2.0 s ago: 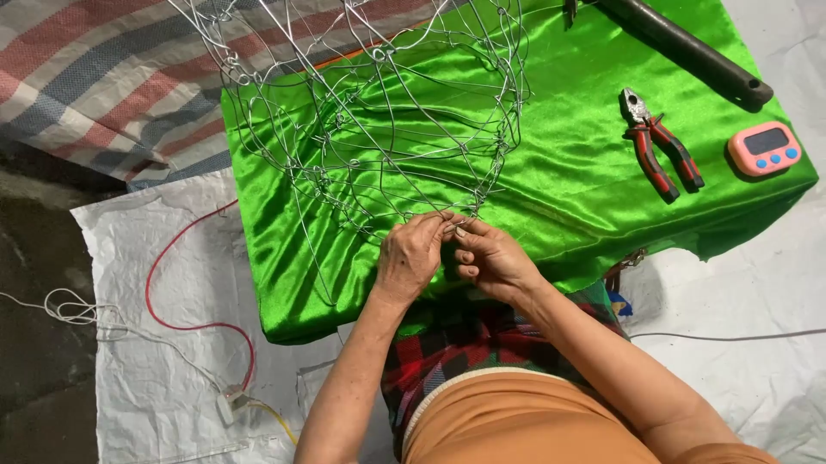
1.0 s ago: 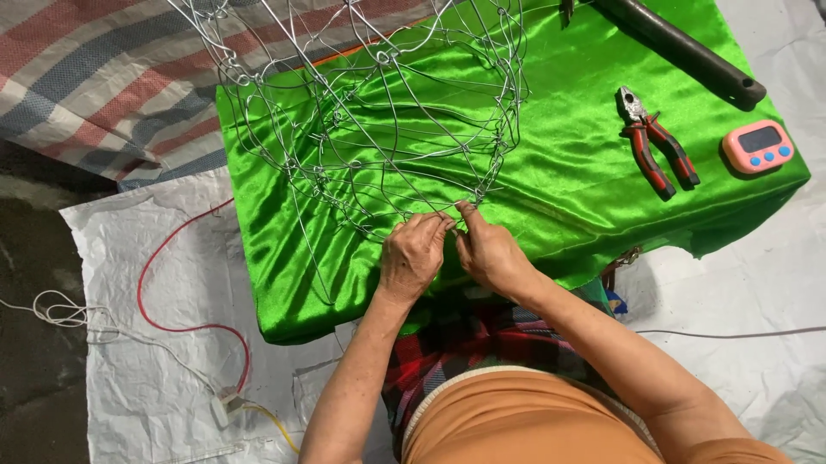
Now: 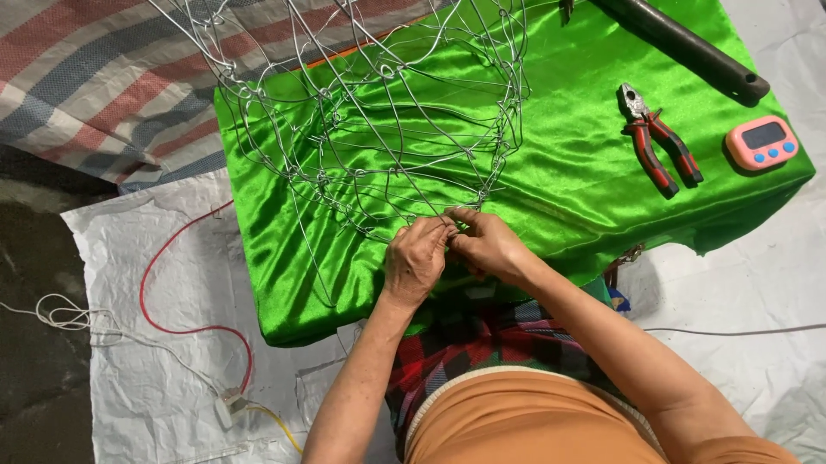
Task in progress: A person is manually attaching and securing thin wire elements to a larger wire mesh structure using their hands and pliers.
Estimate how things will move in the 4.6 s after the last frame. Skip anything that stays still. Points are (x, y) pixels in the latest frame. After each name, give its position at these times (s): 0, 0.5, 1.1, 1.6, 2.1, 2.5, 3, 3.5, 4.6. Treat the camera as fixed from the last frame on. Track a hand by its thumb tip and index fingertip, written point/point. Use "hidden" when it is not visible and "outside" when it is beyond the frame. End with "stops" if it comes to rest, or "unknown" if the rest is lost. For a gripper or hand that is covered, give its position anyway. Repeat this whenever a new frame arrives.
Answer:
red and black pliers: (652, 135) (652, 135) (652, 135) (652, 135) (652, 135) (667, 150) (662, 133) (633, 183) (518, 261)
silver wire mesh basket frame: (379, 115) (380, 116) (381, 115) (379, 115) (377, 112) (404, 106) (410, 88) (409, 79) (396, 124)
left hand: (452, 226)/(451, 230) (457, 227)/(454, 230) (454, 227)/(450, 230) (450, 227)/(448, 232) (454, 230)/(449, 231) (467, 237)/(464, 235) (468, 237)/(467, 241) (469, 244)/(463, 248) (459, 242)/(456, 241)
right hand: (451, 240)/(447, 217) (442, 229)/(443, 220) (444, 227)/(447, 219) (443, 231)/(445, 218) (515, 240)/(513, 226) (663, 165)/(688, 158) (656, 150)/(667, 161) (636, 131)/(606, 137) (544, 295)/(566, 298)

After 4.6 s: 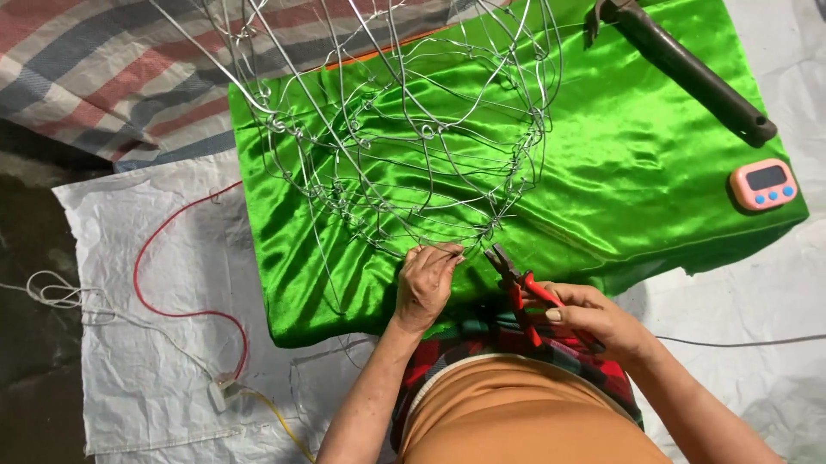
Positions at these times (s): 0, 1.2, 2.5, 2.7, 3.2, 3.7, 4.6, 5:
red and black pliers: (529, 294) (539, 266) (535, 266) (532, 266) (531, 272) (528, 277) (552, 278) (542, 276)
silver wire mesh basket frame: (407, 129) (388, 116) (385, 119) (385, 121) (384, 125) stops
right hand: (549, 324)/(569, 326) (555, 287)/(526, 272) (561, 271)/(567, 296) (558, 270)/(565, 298) (550, 263)/(564, 295) (540, 268)/(553, 294) (551, 309)/(568, 320) (546, 298)/(564, 310)

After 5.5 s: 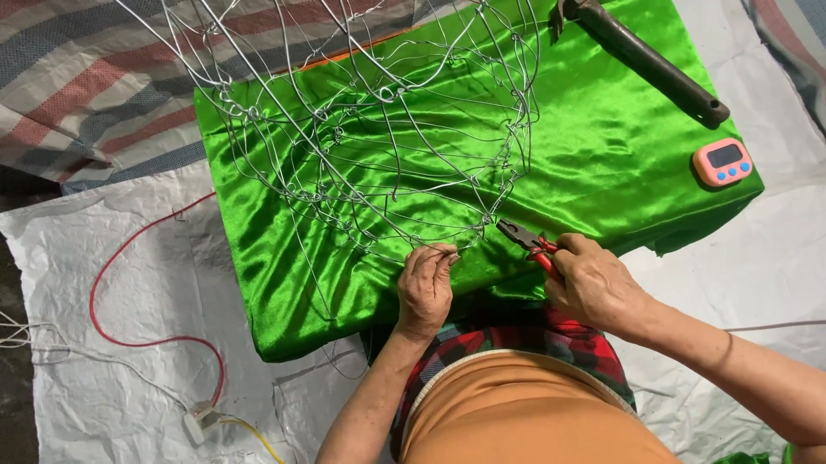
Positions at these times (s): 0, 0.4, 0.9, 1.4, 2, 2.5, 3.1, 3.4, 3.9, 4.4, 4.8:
red and black pliers: (545, 254) (541, 249) (530, 256) (519, 264) (540, 273) (543, 254) (497, 219) (490, 217) (489, 221) (494, 224) (500, 226)
silver wire mesh basket frame: (381, 121) (381, 115) (383, 116) (376, 113) (378, 110) (368, 91) (346, 72) (345, 74) (348, 86) (349, 95) (350, 98)
left hand: (456, 252)/(456, 252) (458, 252)/(458, 253) (458, 254)/(459, 252) (452, 252)/(454, 252) (454, 248)/(458, 246) (422, 236)/(424, 238) (388, 224)/(397, 223) (390, 225)/(397, 225) (394, 228)/(399, 229) (396, 233)/(402, 235) (397, 236)/(402, 237)
right hand: (551, 283)/(562, 276) (540, 278)/(560, 272) (534, 283)/(546, 279) (514, 273)/(520, 297) (538, 284)/(542, 295) (554, 279)/(572, 286) (510, 242)/(516, 244) (501, 238)/(525, 238) (506, 246)/(521, 246) (513, 258)/(530, 244) (510, 254)/(529, 244)

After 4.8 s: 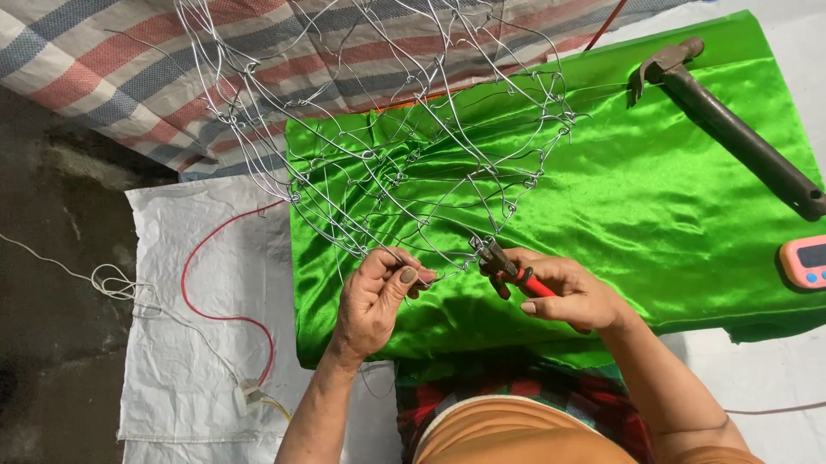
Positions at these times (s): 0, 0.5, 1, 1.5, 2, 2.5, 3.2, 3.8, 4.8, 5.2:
red and black pliers: (516, 277) (518, 282) (520, 286) (526, 341) (525, 340) (512, 344) (523, 356) (524, 336) (519, 324) (516, 324)
silver wire mesh basket frame: (390, 137) (387, 136) (383, 139) (386, 152) (401, 158) (413, 169) (439, 185) stops
left hand: (412, 269)/(418, 270) (414, 270)/(420, 271) (420, 268)/(428, 268) (433, 282)/(429, 274) (447, 303)/(456, 300) (455, 312)/(473, 312) (463, 325)/(468, 319) (465, 327)/(471, 322) stops
right hand: (520, 308)/(544, 302) (515, 312)/(529, 314) (517, 318)/(532, 320) (529, 378)/(534, 373) (527, 374)/(535, 371) (512, 369)/(519, 374) (517, 388)/(524, 380) (522, 373)/(531, 364) (530, 357)/(533, 344) (533, 358)/(535, 350)

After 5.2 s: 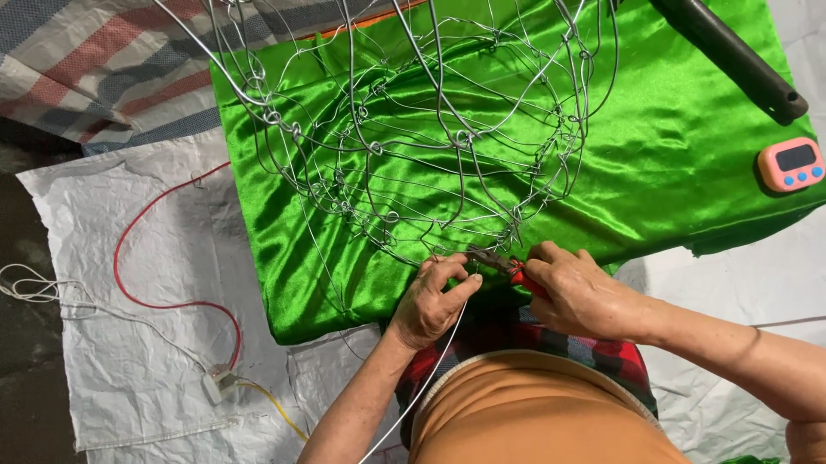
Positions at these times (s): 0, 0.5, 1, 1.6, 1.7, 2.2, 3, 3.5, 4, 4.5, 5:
red and black pliers: (521, 273) (525, 277) (523, 274) (519, 273) (520, 272) (525, 271) (521, 271) (520, 273) (518, 275) (626, 205) (652, 199)
silver wire mesh basket frame: (432, 131) (434, 133) (434, 131) (434, 130) (434, 129) (433, 132) (424, 131) (416, 129) (421, 125) (422, 112) (422, 110)
left hand: (468, 284)/(483, 278) (469, 284)/(482, 278) (468, 283)/(483, 277) (465, 278)/(482, 274) (464, 277)/(480, 275) (461, 276)/(481, 274) (466, 269)/(472, 266) (462, 258)/(461, 260) (469, 257)/(468, 259) (471, 254)/(468, 250) (471, 253)/(469, 249)
right hand: (542, 305)/(544, 296) (543, 300)/(544, 303) (545, 300)/(544, 289) (545, 302)/(543, 282) (546, 302)/(536, 282) (543, 298)/(532, 274) (531, 299)/(522, 258) (530, 292)/(513, 247) (519, 302)/(509, 256) (600, 219)/(626, 175) (591, 196)/(597, 178)

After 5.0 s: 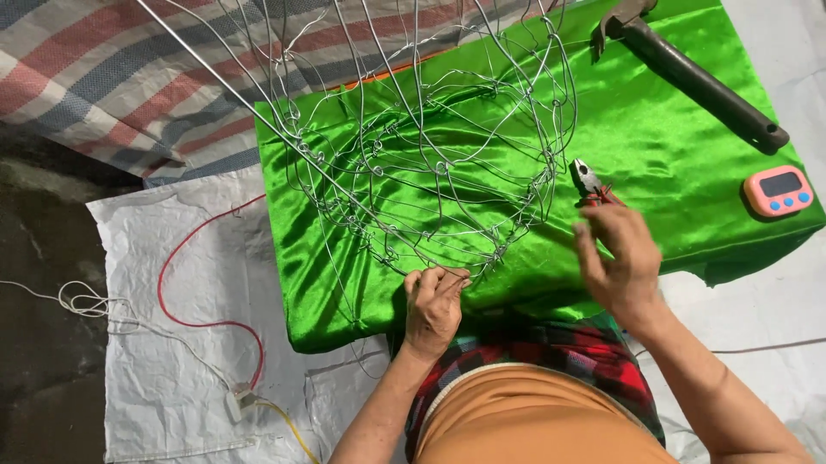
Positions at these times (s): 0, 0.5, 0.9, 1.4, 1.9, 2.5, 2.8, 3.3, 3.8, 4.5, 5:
silver wire mesh basket frame: (427, 152) (429, 134) (428, 134) (427, 131) (428, 129) (432, 127) (428, 123) (428, 121) (429, 117) (430, 119) (422, 116)
left hand: (471, 277)/(468, 273) (462, 289)/(465, 281) (421, 246)/(407, 223) (451, 199)/(424, 151) (399, 196)/(380, 165) (473, 263)/(445, 230) (464, 255)/(430, 212) (459, 246)/(453, 235) stops
right hand: (576, 225)/(579, 208) (458, 282)/(445, 267) (470, 278)/(454, 267) (468, 286)/(456, 277) (476, 278)/(467, 265) (470, 264)/(464, 264) (468, 264)/(462, 262) (479, 272)/(461, 247) (461, 189)/(479, 141) (471, 178)/(475, 138) (458, 132)/(450, 98)

